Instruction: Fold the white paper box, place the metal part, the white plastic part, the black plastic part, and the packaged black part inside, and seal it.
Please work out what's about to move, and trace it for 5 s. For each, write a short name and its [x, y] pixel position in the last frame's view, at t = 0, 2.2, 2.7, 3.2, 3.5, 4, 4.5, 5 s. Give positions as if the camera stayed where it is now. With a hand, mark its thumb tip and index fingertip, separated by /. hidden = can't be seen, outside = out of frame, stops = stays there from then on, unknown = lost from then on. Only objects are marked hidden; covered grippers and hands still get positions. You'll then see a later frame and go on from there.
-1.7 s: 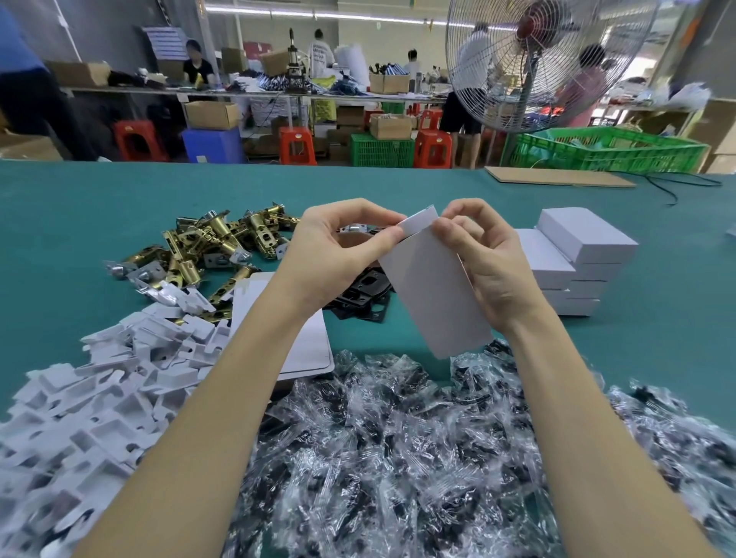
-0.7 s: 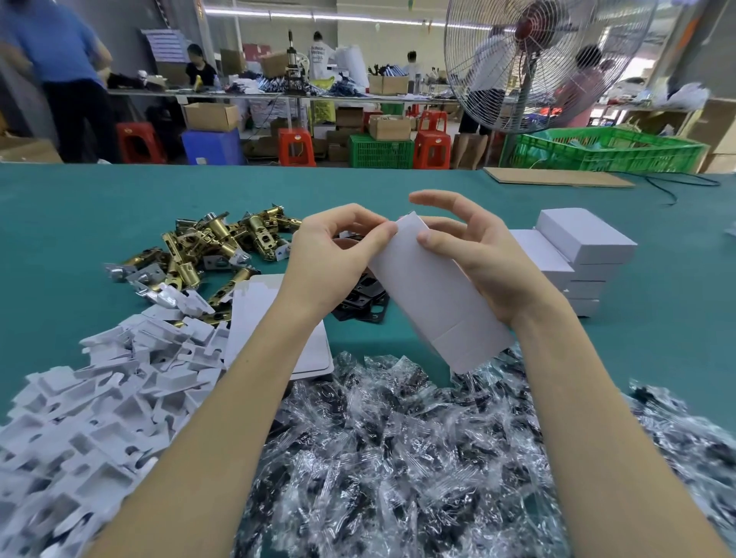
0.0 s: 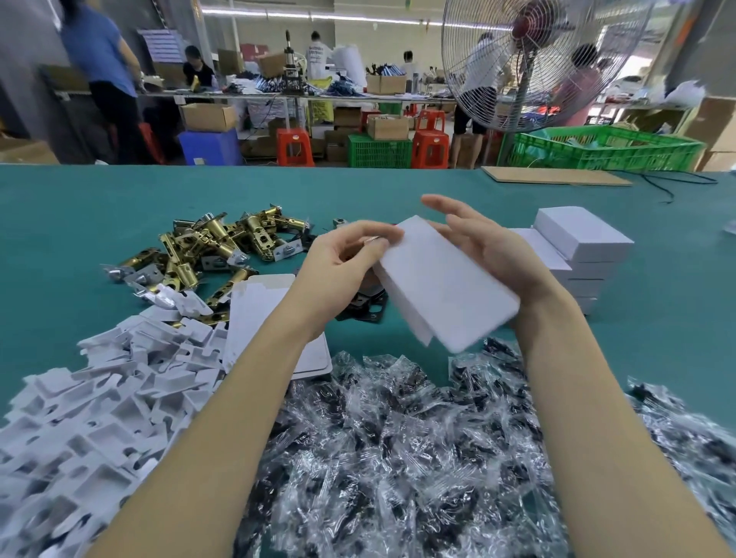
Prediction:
white paper box: [443, 282] hidden hidden [393, 301] [408, 289] [406, 290] [405, 302] [406, 295]
brass door latch: [229, 289] hidden [224, 244] [299, 191] [402, 204] [424, 216] [398, 260] hidden
right hand: [437, 222]/[420, 205] [221, 289]/[207, 283] [219, 271]/[201, 261] [319, 182]/[307, 157] [431, 191]/[416, 165] [453, 202]/[425, 185] [418, 257]/[385, 263] [420, 245]/[389, 249]

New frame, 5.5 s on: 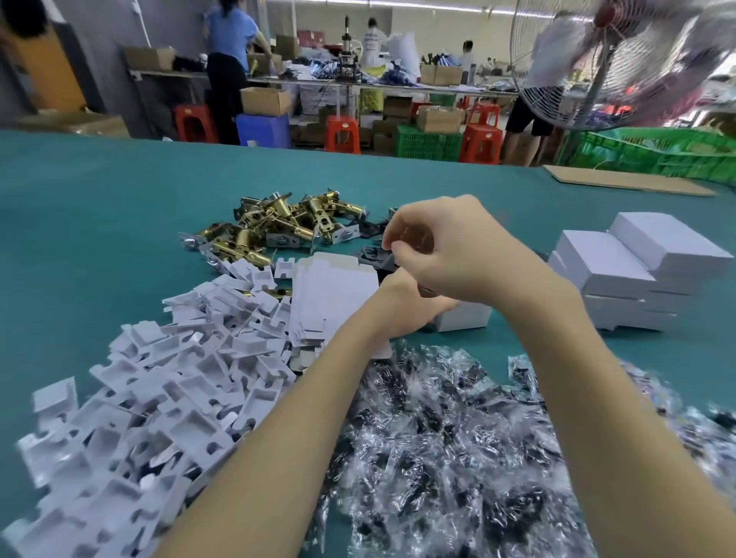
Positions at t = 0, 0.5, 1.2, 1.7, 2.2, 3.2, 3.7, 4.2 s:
white paper box: [463, 314] [477, 284] [478, 284] [476, 285] [476, 289] [472, 286] [472, 284] [441, 248]
white plastic insert: hidden hidden [266, 251] [452, 190] [505, 255] hidden hidden hidden
left hand: [449, 293]/[439, 288] [459, 291]/[446, 274] [459, 293]/[446, 273] [467, 296]/[456, 284] [463, 301]/[448, 288] [462, 298]/[449, 286] [453, 312]/[461, 283] [442, 280]/[440, 256]
right hand: [399, 243]/[385, 252] [262, 281]/[243, 269] [260, 254]/[252, 240] [463, 183]/[468, 176] [490, 231]/[502, 238] [492, 223]/[496, 243] [487, 302]/[466, 274] [480, 295]/[479, 280]

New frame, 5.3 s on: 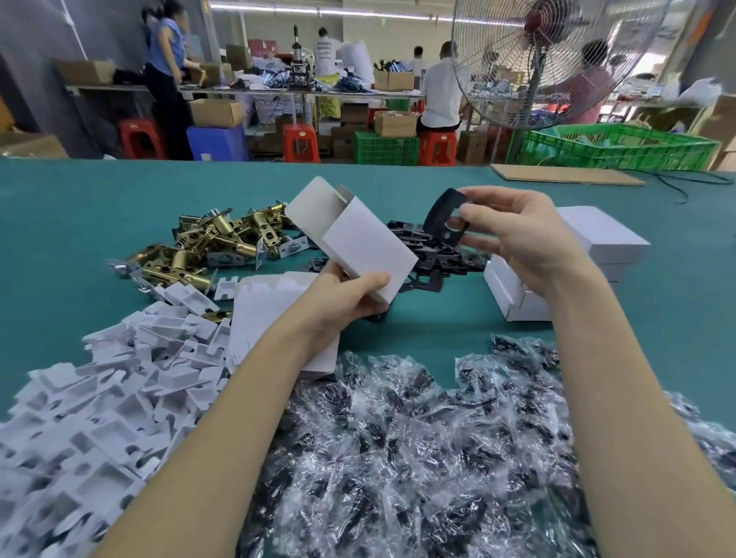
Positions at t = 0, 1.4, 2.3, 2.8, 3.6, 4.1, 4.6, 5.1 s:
white paper box: [365, 245] [414, 304] [411, 303] [415, 309] [421, 305] [413, 304] [399, 280] [401, 270]
black strike plate: [446, 217] [417, 246] hidden hidden hidden hidden hidden hidden
left hand: [386, 278]/[373, 262] [411, 341]/[415, 310] [409, 340]/[413, 308] [407, 341]/[416, 309] [415, 326]/[427, 304] [413, 345]/[426, 293] [406, 316]/[404, 272] [390, 303]/[396, 284]
right hand: [461, 211]/[457, 198] [407, 244]/[399, 249] [402, 247]/[403, 278] [385, 273]/[424, 299] [405, 265]/[424, 285] [402, 282]/[413, 276] [393, 262]/[389, 258] [463, 360]/[466, 341]

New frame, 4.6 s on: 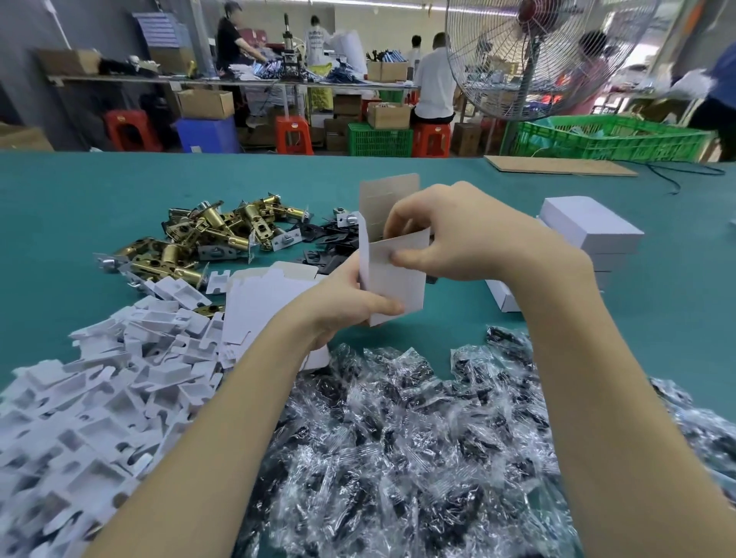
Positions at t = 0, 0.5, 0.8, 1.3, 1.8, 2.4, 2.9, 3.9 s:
white paper box: [394, 270] [397, 261] [399, 270] [392, 262] [394, 266] [396, 273] [397, 290] [398, 297]
brass door latch: hidden [385, 267] [385, 275] [381, 266] [383, 256] [394, 242] [396, 262] [398, 268]
small clear bag of black parts: hidden [475, 360] [475, 360] [478, 355] [436, 193] [408, 238] [414, 259] hidden
left hand: [402, 308]/[399, 263] [386, 295]/[391, 276] [387, 297]/[397, 271] [403, 300]/[393, 292] [415, 298]/[399, 298] [413, 299]/[401, 266] [408, 316]/[396, 258] [378, 254]/[382, 228]
right hand: [388, 252]/[385, 248] [459, 351]/[462, 332] [455, 346]/[457, 326] [464, 350]/[456, 334] [432, 179]/[433, 171] [421, 204]/[416, 215] [419, 238]/[401, 274] [410, 257]/[396, 252]

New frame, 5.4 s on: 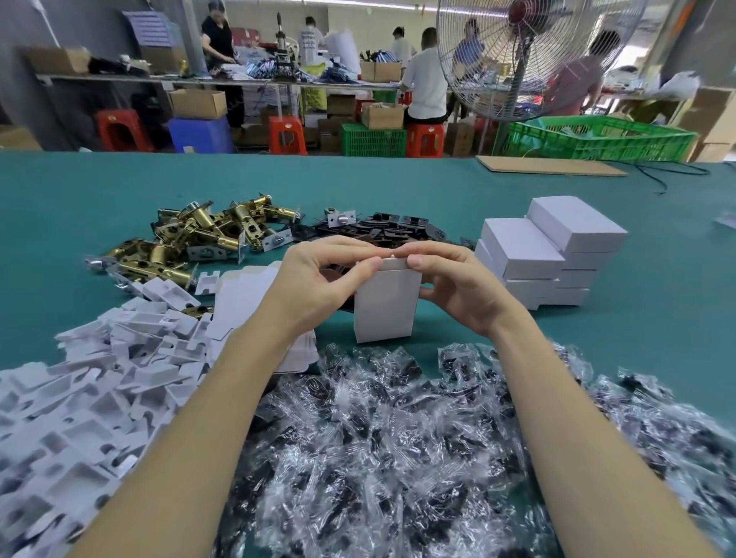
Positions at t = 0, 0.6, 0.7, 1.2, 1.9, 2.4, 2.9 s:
white paper box: [385, 301] [388, 306] [389, 306] [380, 287] [403, 272] [402, 283] [456, 238]
left hand: [374, 263]/[386, 252] [387, 276]/[392, 260] [386, 276]/[392, 262] [354, 251]/[354, 243] [374, 265]/[400, 281] [369, 272]/[384, 284] [449, 245]/[447, 247]
right hand: [406, 260]/[396, 251] [408, 260]/[395, 257] [410, 262]/[395, 257] [398, 290]/[395, 262] [422, 202]/[396, 224] [424, 236]/[403, 249] [447, 255]/[428, 262]

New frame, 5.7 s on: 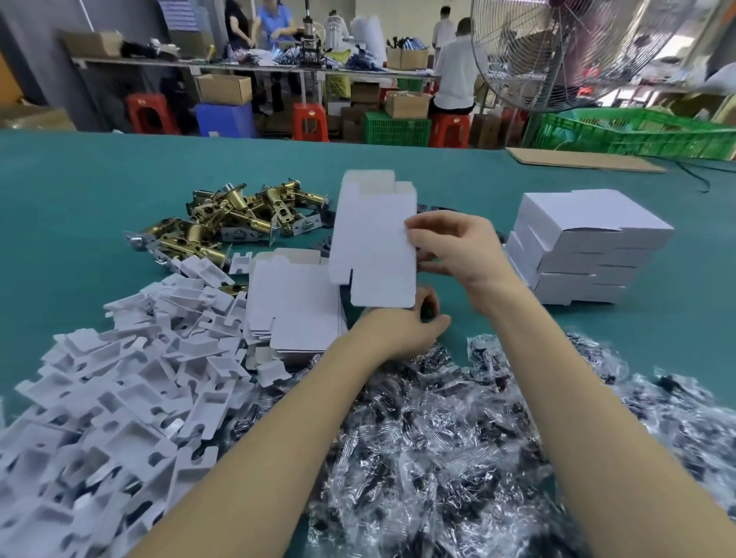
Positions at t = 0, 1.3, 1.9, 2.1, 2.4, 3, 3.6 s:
white paper box: [375, 239] [433, 215] [440, 223] [439, 223] [426, 230] [441, 244] [433, 231]
left hand: [445, 312]/[428, 310] [469, 276]/[394, 202] [463, 266]/[410, 200] [454, 259]/[424, 210] [451, 257]/[418, 225] [473, 274]/[433, 220] [460, 262]/[425, 216]
right hand: [413, 237]/[407, 228] [461, 207]/[448, 220] [463, 221]/[465, 228] [463, 205]/[487, 227] [410, 252]/[419, 206] [419, 217]/[426, 192] [444, 180]/[424, 170]

